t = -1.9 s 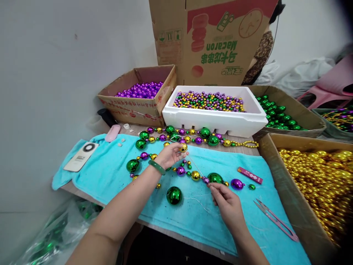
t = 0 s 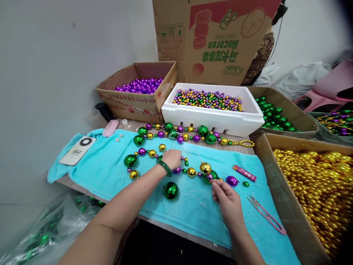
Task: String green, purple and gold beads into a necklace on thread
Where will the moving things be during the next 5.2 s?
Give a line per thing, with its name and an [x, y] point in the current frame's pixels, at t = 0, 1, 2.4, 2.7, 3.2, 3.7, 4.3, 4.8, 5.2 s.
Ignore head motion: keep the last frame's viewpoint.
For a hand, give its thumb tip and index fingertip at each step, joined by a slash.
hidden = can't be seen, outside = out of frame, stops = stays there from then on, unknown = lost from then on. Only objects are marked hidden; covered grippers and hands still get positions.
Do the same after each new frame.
long beading needle with thread: [201, 160] [189, 162] [202, 157] [202, 156] [200, 159] [193, 161] [194, 165] [199, 165] [204, 163]
small purple bead: [210, 177] [201, 178] [211, 179] [212, 177] [210, 179] [205, 181] [205, 182] [208, 183] [211, 180]
medium gold bead: [205, 169] [196, 170] [207, 170] [208, 169] [205, 171] [199, 172] [200, 174] [203, 175] [207, 171]
small green bead: hidden [179, 145] [203, 159] [203, 158] [200, 160] [194, 162] [193, 164] [199, 164] [203, 160]
medium purple bead: hidden hidden hidden [160, 134] [168, 136] [179, 139] [183, 145] [192, 150] [199, 151]
left hand: [181, 163]/[181, 160] [178, 146]/[178, 141] [162, 141]/[163, 138] [164, 141]/[165, 141] [182, 142]/[186, 142] [176, 135]/[181, 140] [183, 141]/[185, 146] [192, 149]/[193, 148] [195, 153]/[199, 149]
right hand: [213, 182]/[210, 182] [204, 184]/[202, 184] [211, 184]/[211, 187] [212, 183]/[211, 184] [211, 184]/[209, 186] [207, 187]/[205, 189] [207, 189]/[205, 191] [209, 188]/[208, 190] [213, 186]/[213, 188]

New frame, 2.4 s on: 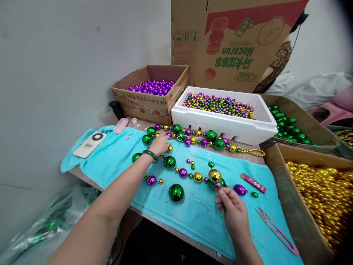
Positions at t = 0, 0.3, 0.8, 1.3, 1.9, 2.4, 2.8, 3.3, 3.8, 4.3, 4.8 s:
long beading needle with thread: [211, 162] [211, 161] [208, 163] [202, 165] [202, 169] [207, 169] [213, 168] [214, 167] [208, 169] [204, 169] [203, 171]
medium gold bead: [215, 176] [216, 174] [213, 176] [207, 177] [207, 179] [211, 180] [215, 176] [217, 177] [213, 180] [209, 180] [208, 180]
small green bead: [211, 164] [211, 163] [208, 165] [202, 165] [202, 167] [207, 168] [211, 164] [213, 165] [208, 169] [204, 168] [202, 170]
medium purple bead: hidden [169, 135] [177, 138] [188, 141] [193, 148] [202, 153] [208, 155] [209, 157] [203, 160] [199, 160] [198, 162]
small gold bead: [193, 163] [193, 163] [193, 163] [193, 163] [193, 163] [193, 163] [193, 163] [194, 156] [195, 148] [193, 148] [196, 153]
left hand: [170, 142]/[171, 139] [172, 142]/[173, 142] [190, 145]/[194, 146] [186, 137]/[190, 143] [193, 144]/[194, 148] [202, 152]/[203, 151] [204, 157]/[208, 154] [194, 163]/[198, 165] [194, 147]/[198, 145] [192, 148]/[196, 145] [197, 154]/[198, 151]
right hand: [219, 190]/[218, 193] [220, 189]/[218, 191] [219, 190]/[217, 192] [215, 192]/[213, 194] [215, 195]/[212, 197] [217, 194]/[215, 196] [222, 193]/[220, 194] [225, 193]/[223, 194] [221, 195]/[220, 198] [218, 195]/[217, 198] [213, 195]/[213, 193]

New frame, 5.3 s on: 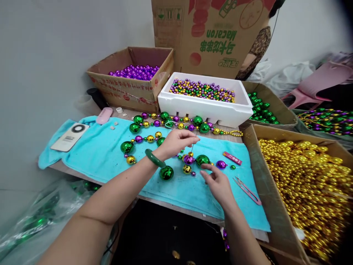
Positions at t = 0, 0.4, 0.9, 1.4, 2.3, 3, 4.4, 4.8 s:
long beading needle with thread: [192, 146] [204, 140] [225, 142] [279, 132] hidden [182, 146] [187, 159] [206, 147]
small purple bead: [194, 174] [141, 160] stops
medium gold bead: [187, 169] [146, 163] stops
medium purple bead: [189, 160] [199, 172] [183, 167] [171, 164] [164, 167] stops
small gold bead: [191, 155] [186, 157] [181, 161] [177, 163] [172, 169] stops
large green bead: [166, 173] [166, 173] [158, 163] [150, 153] [127, 159] stops
large green bead: [135, 128] [135, 128] [135, 128] [135, 128] hidden [164, 124] [177, 142] [209, 160]
left hand: [198, 140]/[199, 142] [211, 132]/[211, 135] [211, 180]/[211, 176] [171, 169]/[172, 168] [139, 126]/[135, 120] [159, 118]/[164, 117] [187, 143]/[162, 123] [176, 138]/[176, 136]
right hand: [201, 171]/[201, 167] [199, 162]/[197, 160] [221, 159]/[219, 157] [264, 160]/[262, 160] [227, 162]/[230, 158] [197, 170]/[195, 170] [196, 174]/[192, 175] [212, 170]/[211, 175]

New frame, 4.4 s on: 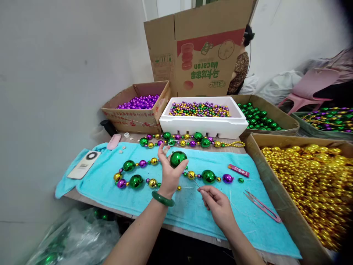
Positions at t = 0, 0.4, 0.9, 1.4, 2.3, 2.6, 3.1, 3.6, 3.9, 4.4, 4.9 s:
long beading needle with thread: [190, 175] [207, 162] [218, 155] [216, 158] [197, 165] [196, 166] [196, 162] [191, 164] [192, 166] [194, 167] [208, 165]
large green bead: [178, 160] [213, 175] [224, 171] [222, 171] [206, 176] [205, 177] [206, 175] [201, 175] [201, 176] [201, 176] [214, 178]
small purple bead: [181, 163] [181, 163] [181, 163] [182, 158] [185, 147] [186, 151] [198, 165] [193, 165] [192, 166] [192, 166] [208, 167]
medium gold bead: [162, 154] [162, 154] [162, 154] [162, 154] [162, 154] [162, 154] [163, 152] [176, 148] [178, 150] [184, 155] [204, 159]
left hand: [187, 160]/[164, 144] [178, 156]/[178, 154] [181, 160]/[182, 161] [182, 164]/[183, 164] [184, 146]/[188, 145] [188, 149]/[191, 151] [165, 155]/[165, 152] [180, 155]/[177, 146] [180, 156]/[179, 146] [186, 162]/[188, 146] [187, 171]/[189, 168]
right hand: [200, 190]/[198, 192] [216, 185]/[217, 190] [227, 182]/[226, 185] [225, 183]/[224, 186] [213, 187]/[211, 190] [211, 187]/[210, 190] [210, 184]/[211, 190] [208, 185]/[208, 189] [207, 185]/[207, 189] [207, 186]/[208, 190] [218, 187]/[220, 195]

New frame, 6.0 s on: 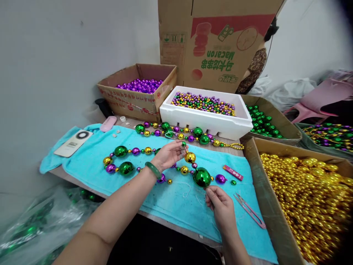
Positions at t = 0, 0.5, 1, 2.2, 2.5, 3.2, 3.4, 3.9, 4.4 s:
long beading needle with thread: [194, 165] [195, 165] [195, 160] [223, 152] [253, 164] [250, 170] [249, 171] [248, 172] [254, 173]
medium gold bead: [144, 173] [144, 173] [144, 173] [144, 173] [144, 173] [138, 166] [136, 164] [131, 158] [132, 161]
large green bead: [126, 168] [126, 168] [126, 168] [126, 168] [126, 168] [122, 158] [122, 157] hidden hidden
large green bead: [202, 177] [202, 177] [201, 186] [199, 207] [179, 186] [147, 176] [139, 173] [155, 176] [155, 176]
small purple bead: [194, 166] [195, 166] [198, 175] hidden hidden hidden hidden [160, 183] [160, 183]
medium gold bead: [190, 158] [191, 158] [196, 166] [150, 176] stops
small green bead: [184, 144] [185, 145] [195, 158] hidden hidden [165, 192] stops
left hand: [182, 144]/[183, 143] [185, 147]/[184, 142] [198, 153]/[195, 155] [222, 154]/[224, 144] [226, 225]/[226, 193] [144, 168]/[144, 168] [143, 181]/[148, 168] [125, 167]/[134, 158] [117, 159]/[127, 149]
right hand: [206, 188]/[206, 193] [206, 188]/[206, 190] [201, 198]/[202, 188] [223, 178]/[224, 181] [264, 177]/[264, 179] [228, 188]/[231, 191] [236, 189]/[238, 191] [253, 202]/[254, 200] [257, 202]/[265, 200]

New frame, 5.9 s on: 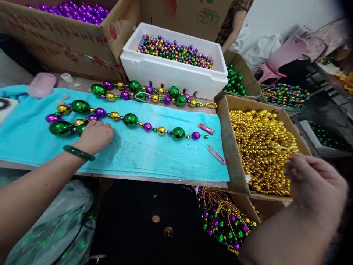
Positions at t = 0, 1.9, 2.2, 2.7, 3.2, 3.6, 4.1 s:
large green bead: [83, 130] [95, 133] stops
pink thread snips: [216, 155] [216, 155] [216, 155] [209, 155] [225, 157] [198, 157] [216, 158]
strand of small gold beads: hidden [277, 160] [221, 153] [216, 148] stops
left hand: [108, 132]/[106, 136] [195, 151]/[194, 151] [191, 146]/[189, 145] [189, 141]/[186, 141] [179, 134]/[177, 134] [190, 141]/[188, 141] [190, 141]/[187, 140]
right hand: [290, 160]/[295, 158] [276, 110]/[257, 114] [254, 137]/[251, 133] [207, 159]/[209, 157] [222, 163]/[217, 154] [192, 156]/[188, 152] [210, 159]/[210, 157]

